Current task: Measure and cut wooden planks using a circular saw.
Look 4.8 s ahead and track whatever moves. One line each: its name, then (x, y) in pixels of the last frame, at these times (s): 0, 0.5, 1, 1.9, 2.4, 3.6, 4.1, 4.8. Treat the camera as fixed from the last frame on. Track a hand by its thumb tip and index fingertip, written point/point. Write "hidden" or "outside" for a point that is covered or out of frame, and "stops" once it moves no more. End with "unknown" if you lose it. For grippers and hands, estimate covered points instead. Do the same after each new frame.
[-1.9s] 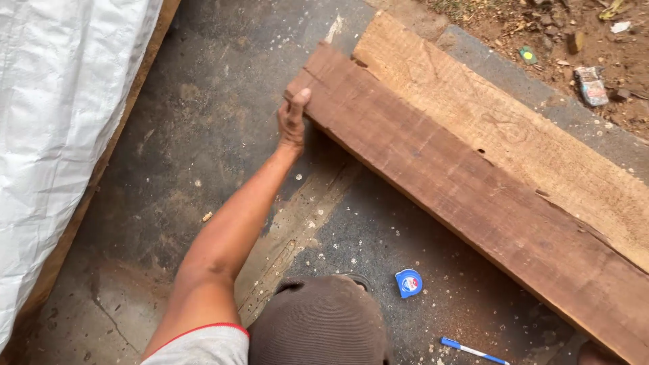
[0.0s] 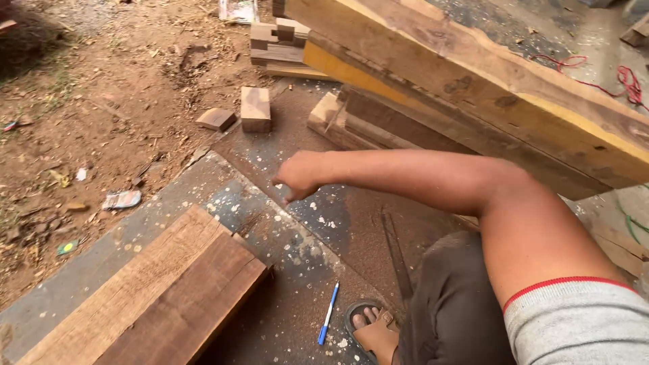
two-tone yellow and brown plank: (477, 71) (470, 92) (493, 135) outside outside outside stops
blue tape measure: (269, 345) (269, 345) (269, 345) (269, 345) (269, 345) outside outside (299, 203)
right hand: (287, 205)/(274, 183) (447, 126)/(462, 46) (483, 167)/(479, 93) outside (248, 345)/(229, 321) outside outside (281, 245)/(282, 236)

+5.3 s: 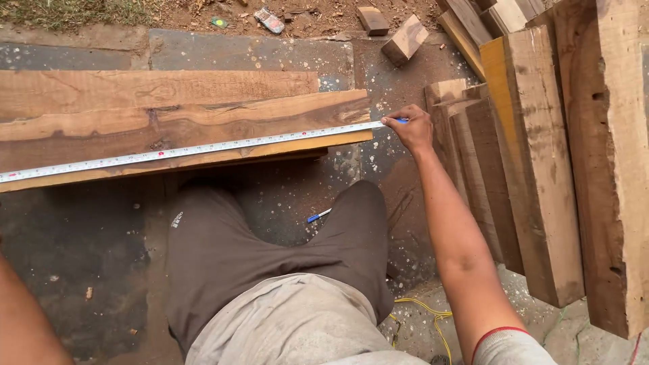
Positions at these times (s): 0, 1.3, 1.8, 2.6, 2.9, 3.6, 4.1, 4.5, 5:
blue tape measure: (402, 122) (391, 131) (386, 132) (429, 111) (411, 125) (378, 128) (376, 122) stops
left hand: outside/(1, 171) (33, 153)/outside (171, 178)/(155, 170) (37, 169)/(23, 164) outside (245, 149)/(238, 122) (365, 129)/(330, 66) (364, 125)/(329, 61) (360, 125)/(330, 63)
right hand: (384, 120)/(390, 116) (376, 134)/(381, 132) (376, 138)/(381, 135) (421, 115)/(428, 113) (422, 113)/(428, 116) (370, 131)/(377, 127) stops

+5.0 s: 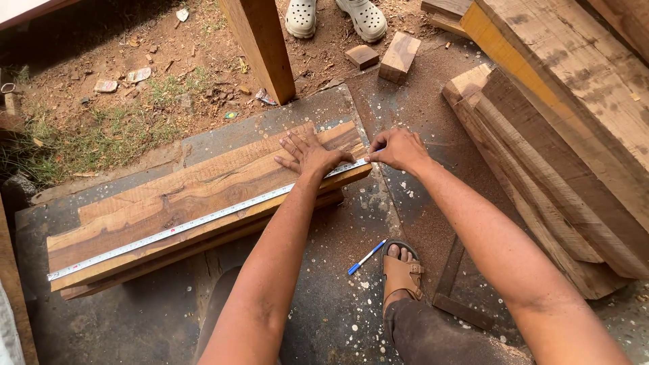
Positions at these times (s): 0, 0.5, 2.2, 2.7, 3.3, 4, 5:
blue tape measure: (377, 151) (376, 153) (342, 298) stops
teal circular saw: hidden hidden outside outside (551, 308) (409, 206) (397, 201)
right hand: (367, 162)/(375, 157) (365, 163)/(372, 159) outside outside (627, 296)/(574, 302) (430, 195)/(422, 207) (412, 198)/(411, 211)

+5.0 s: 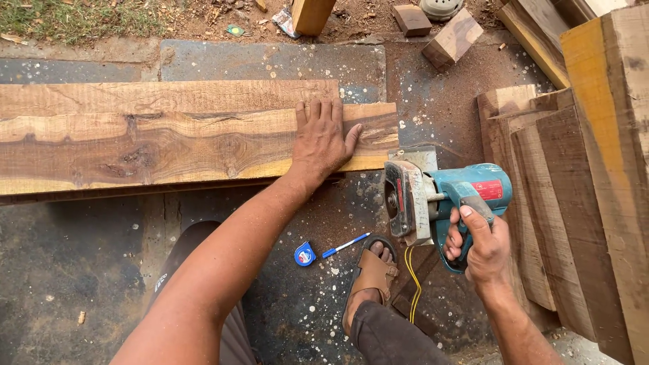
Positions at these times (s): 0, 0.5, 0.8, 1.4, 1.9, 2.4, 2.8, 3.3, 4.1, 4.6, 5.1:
two-tone yellow and brown plank: (167, 149) (167, 149) (167, 149) (167, 149) (167, 149) (167, 149) (167, 149) (167, 149) (220, 140) (177, 137) (179, 121)
teal circular saw: (444, 203) (443, 200) (445, 198) (441, 179) (439, 163) (438, 150) (435, 139) (433, 105) (491, 123) (515, 209) (468, 198)
left hand: (359, 127)/(335, 97) (359, 129)/(336, 101) (360, 129)/(337, 103) (358, 130)/(337, 101) (358, 131)/(337, 102) (358, 132)/(337, 103) (357, 133)/(337, 103) (357, 136)/(337, 106) (237, 174)/(250, 100) (221, 156)/(258, 108) (252, 143)/(255, 90)
right hand: (467, 208)/(453, 219) (461, 206)/(450, 218) (461, 201)/(450, 215) (458, 181)/(449, 197) (446, 167)/(444, 175) (443, 153)/(442, 162) (441, 141)/(442, 150) (439, 105)/(438, 113) (526, 137)/(521, 133) (547, 234)/(542, 223) (498, 190)/(484, 197)

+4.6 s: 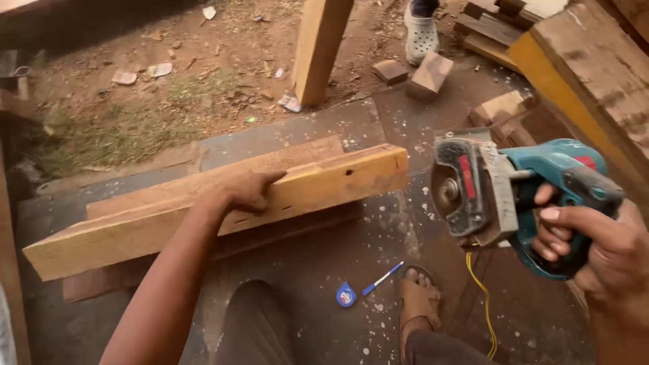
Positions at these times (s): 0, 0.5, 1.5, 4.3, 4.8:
two-tone yellow and brown plank: (223, 211) (223, 197) (229, 198) (276, 175) (244, 184)
teal circular saw: (522, 198) (468, 197) (469, 194) hidden (497, 232)
left hand: (258, 216)/(281, 171) (280, 200)/(274, 158) (267, 209)/(274, 160) (352, 195)/(341, 136) (354, 148)/(337, 142)
right hand: (559, 213)/(552, 204) (490, 183)/(482, 192) (469, 200)/(476, 203) unknown

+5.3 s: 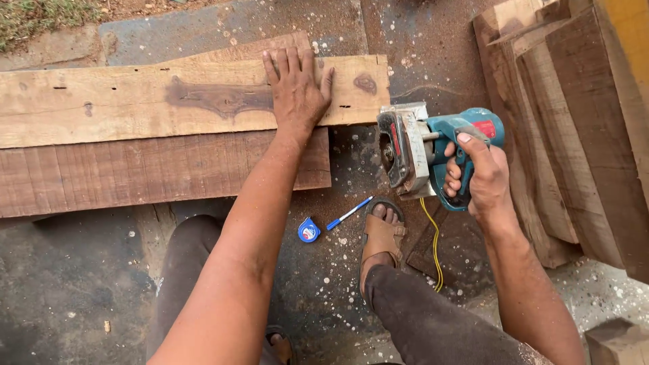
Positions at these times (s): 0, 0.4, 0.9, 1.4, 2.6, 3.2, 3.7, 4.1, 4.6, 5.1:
two-tone yellow and brown plank: (182, 101) (183, 95) (177, 94) (173, 97) (151, 94) (142, 96) stops
teal circular saw: (436, 154) (435, 144) (433, 143) (430, 137) (423, 113) (420, 102) (418, 106) (414, 97) (414, 86) (406, 93)
right hand: (465, 136)/(451, 153) (443, 143)/(444, 156) (433, 148)/(437, 154) (426, 146)/(430, 154) (423, 126)/(427, 134) (424, 108)/(427, 116) (426, 114)/(430, 122) (429, 99)/(433, 105) (432, 78)/(439, 85) (429, 92)/(431, 99)

